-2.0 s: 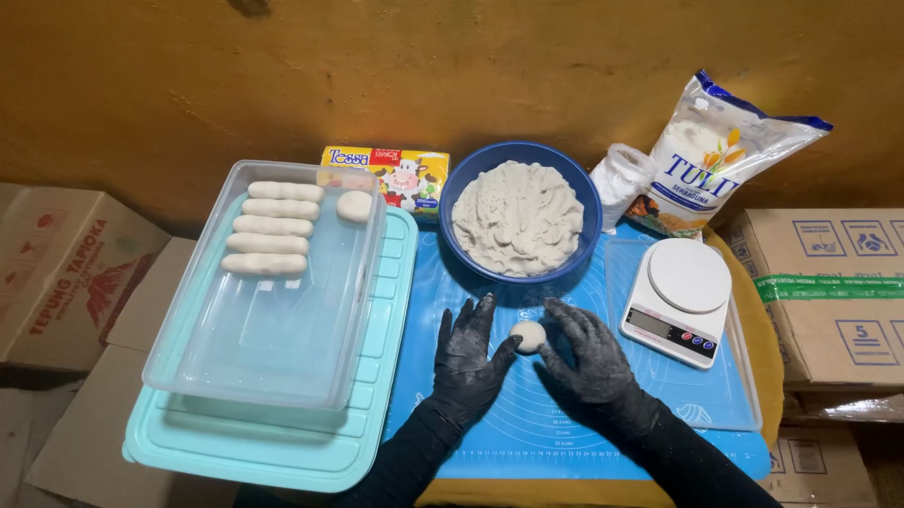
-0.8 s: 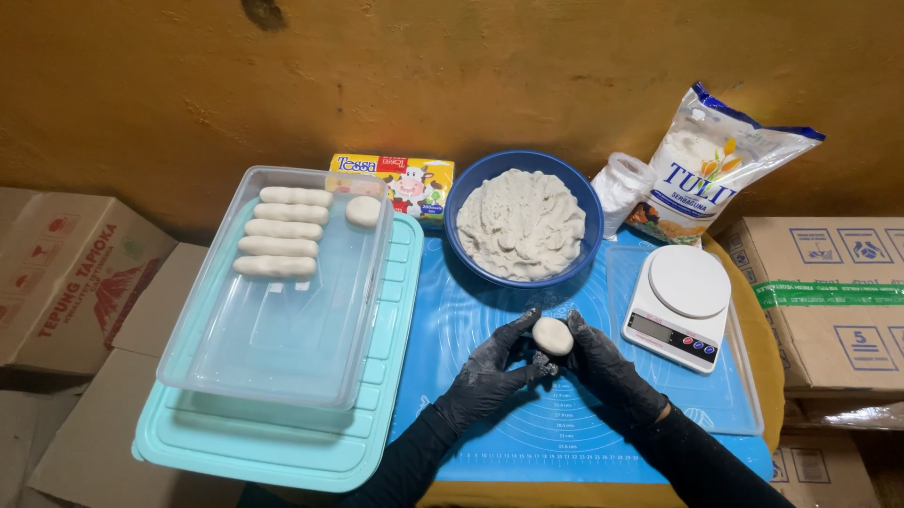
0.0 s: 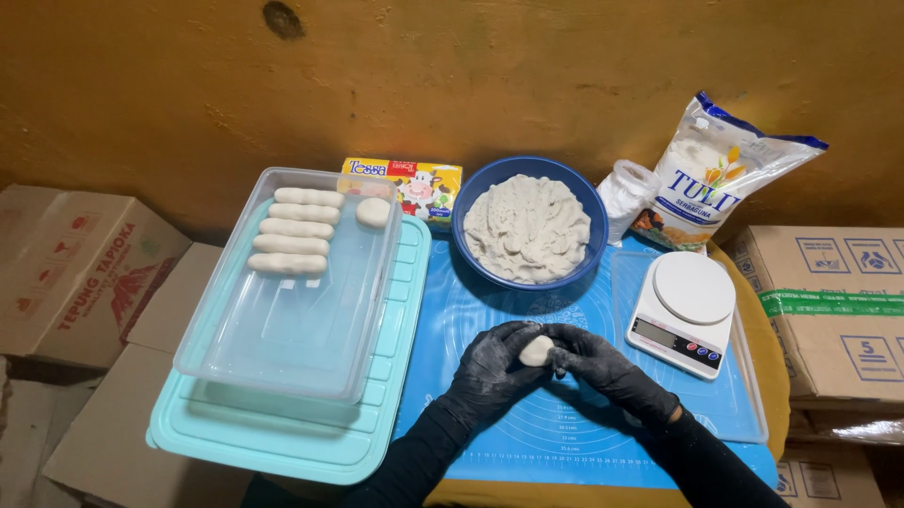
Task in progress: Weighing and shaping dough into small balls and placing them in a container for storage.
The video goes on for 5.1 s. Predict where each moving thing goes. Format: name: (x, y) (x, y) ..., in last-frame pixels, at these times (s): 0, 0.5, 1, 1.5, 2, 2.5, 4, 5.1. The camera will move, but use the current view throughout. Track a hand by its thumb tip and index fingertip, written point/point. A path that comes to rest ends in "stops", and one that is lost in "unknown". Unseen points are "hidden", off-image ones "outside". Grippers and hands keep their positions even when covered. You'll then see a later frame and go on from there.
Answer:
round white dough ball: (537, 351) (417, 312) (351, 230) (364, 234) stops
left hand: (551, 365)/(544, 330) (432, 352)/(408, 282) (362, 238)/(355, 207) (377, 244)/(370, 209) (375, 250)/(371, 216) (367, 279)/(372, 230) (530, 326)/(535, 298) (646, 303)/(640, 288)
right hand: (546, 352)/(529, 331) (551, 347)/(550, 313) (551, 344)/(545, 316) (550, 340)/(544, 315) (550, 343)/(543, 317) (552, 344)/(544, 317) (645, 295)/(639, 280) (730, 285)/(723, 303)

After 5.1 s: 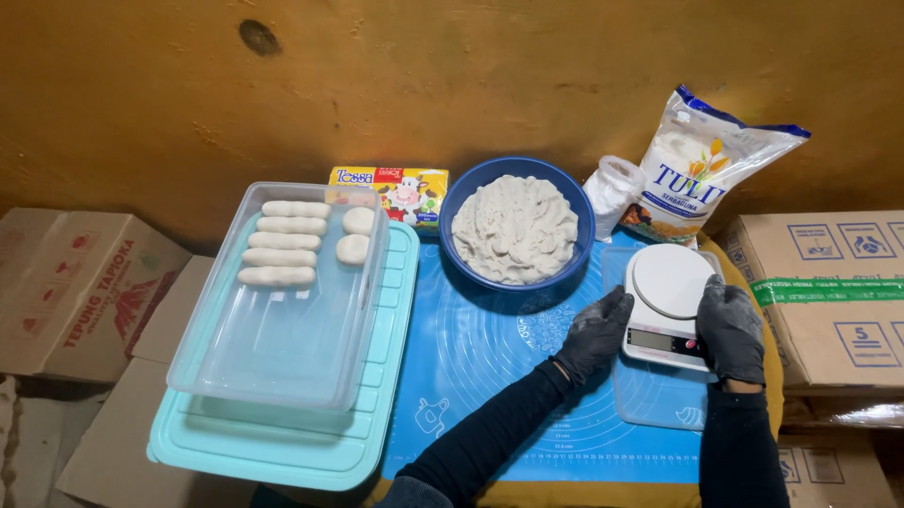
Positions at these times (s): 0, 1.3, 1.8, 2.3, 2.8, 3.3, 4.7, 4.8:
white digital kitchen scale: (670, 306) (550, 259) (551, 259) (554, 261) (553, 261) (607, 296) (680, 301) (678, 300)
left hand: (632, 299)/(629, 283) (506, 268)/(494, 241) (510, 278)/(500, 248) (506, 266)/(503, 248) (505, 259)/(504, 245) (572, 284)/(569, 258) (600, 340)/(599, 309) (610, 343)/(605, 311)
right hand: (718, 276)/(714, 294) (569, 304)/(587, 249) (572, 303)/(593, 255) (579, 304)/(595, 255) (579, 299)/(593, 252) (628, 263)/(628, 251) (728, 260)/(725, 289) (723, 260)/(724, 288)

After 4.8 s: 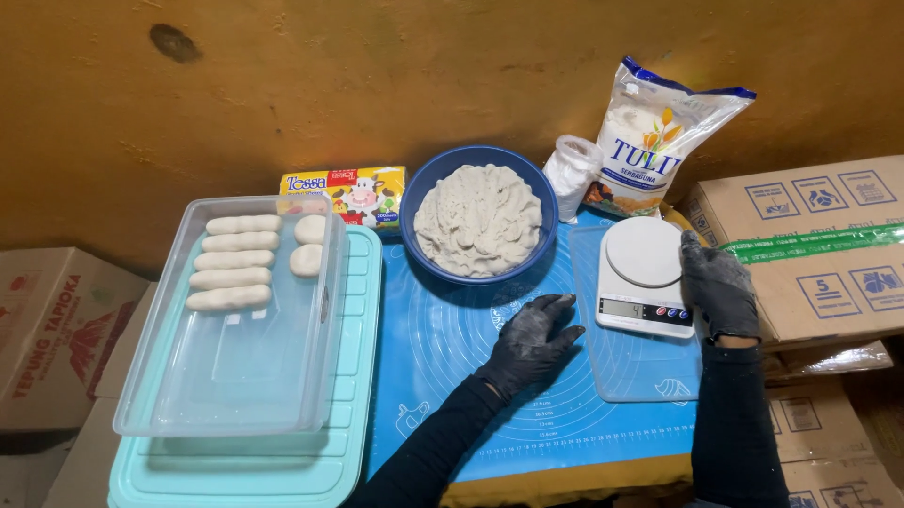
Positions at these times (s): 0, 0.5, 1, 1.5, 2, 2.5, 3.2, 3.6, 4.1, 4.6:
left hand: (580, 330)/(574, 297) (595, 320)/(594, 288) (594, 302)/(588, 279) (593, 300)/(588, 281) (604, 273)/(592, 280) (620, 256)/(606, 251) (619, 254)/(607, 246) (618, 257)/(604, 251) stops
right hand: (685, 232)/(689, 259) (699, 231)/(703, 252) (692, 231)/(693, 235) (706, 232)/(706, 259) (699, 233)/(694, 265) (658, 232)/(669, 236) (605, 271)/(649, 197) (604, 270)/(652, 198) (601, 274)/(651, 203) (610, 274)/(663, 205)

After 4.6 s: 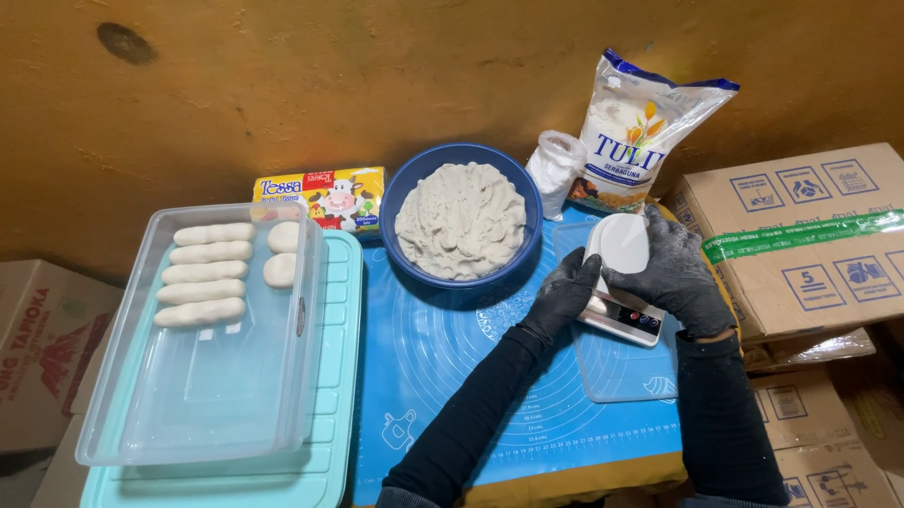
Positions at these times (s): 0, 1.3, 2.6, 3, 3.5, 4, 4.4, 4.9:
left hand: (601, 255)/(584, 252) (583, 316)/(578, 271) (577, 333)/(572, 263) (576, 327)/(574, 269) (594, 231)/(595, 245) (595, 205)/(595, 250) (590, 202)/(599, 255) (585, 201)/(598, 243)
right hand: (594, 273)/(646, 201) (684, 229)/(689, 235) (698, 235)/(702, 246) (695, 236)/(694, 254) (694, 236)/(690, 263) (686, 238)/(683, 280) (693, 235)/(687, 267) (690, 233)/(684, 274)

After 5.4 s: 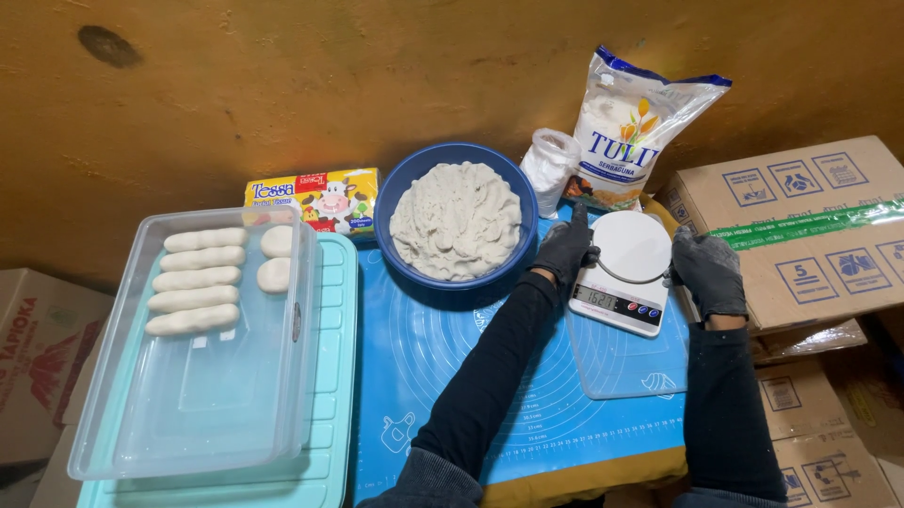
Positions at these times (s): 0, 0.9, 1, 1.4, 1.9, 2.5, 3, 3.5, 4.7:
left hand: (579, 198)/(591, 238) (491, 258)/(492, 241) (450, 255)/(449, 235) (437, 260)/(429, 235) (434, 256)/(435, 235) (435, 258)/(436, 238) (435, 258)/(436, 238) (434, 259)/(436, 239) (449, 264)/(444, 240)
right hand: (682, 252)/(684, 245) (677, 225)/(673, 227) (670, 229)/(667, 227) (643, 288)/(640, 270) (653, 322)/(630, 309) (652, 323)/(633, 309) (653, 324)/(626, 308) (660, 325)/(635, 308) (676, 293)/(684, 276)

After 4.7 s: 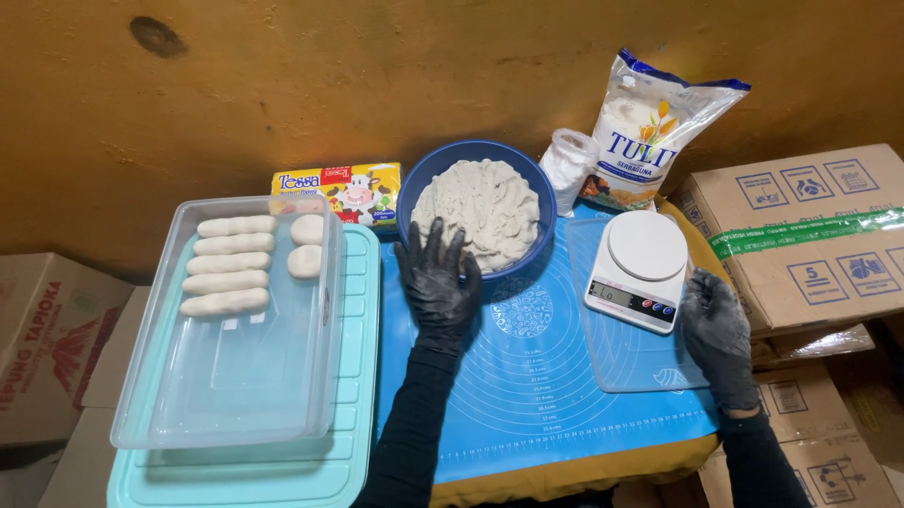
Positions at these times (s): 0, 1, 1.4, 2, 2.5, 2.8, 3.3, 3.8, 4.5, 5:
white digital kitchen scale: (638, 270) (635, 249) (586, 311) (572, 306) (570, 315) (569, 316) (573, 314) (572, 316) (572, 313) (620, 320)
left hand: (472, 257)/(466, 234) (592, 227)/(608, 248) (548, 263)/(567, 258) (557, 286)/(538, 267) (552, 287)/(539, 278) (546, 287)/(537, 277) (541, 281)/(538, 273) (544, 285)/(539, 277) (549, 283)/(540, 271) (581, 317)/(604, 304)
right hand: (691, 290)/(699, 275) (648, 266)/(665, 239) (630, 322)/(616, 310) (590, 289)/(596, 260) (573, 284)/(584, 262) (577, 285)/(589, 268) (586, 282)/(596, 264) (586, 281)/(597, 265) (582, 278)/(594, 264) (631, 283)/(615, 268)

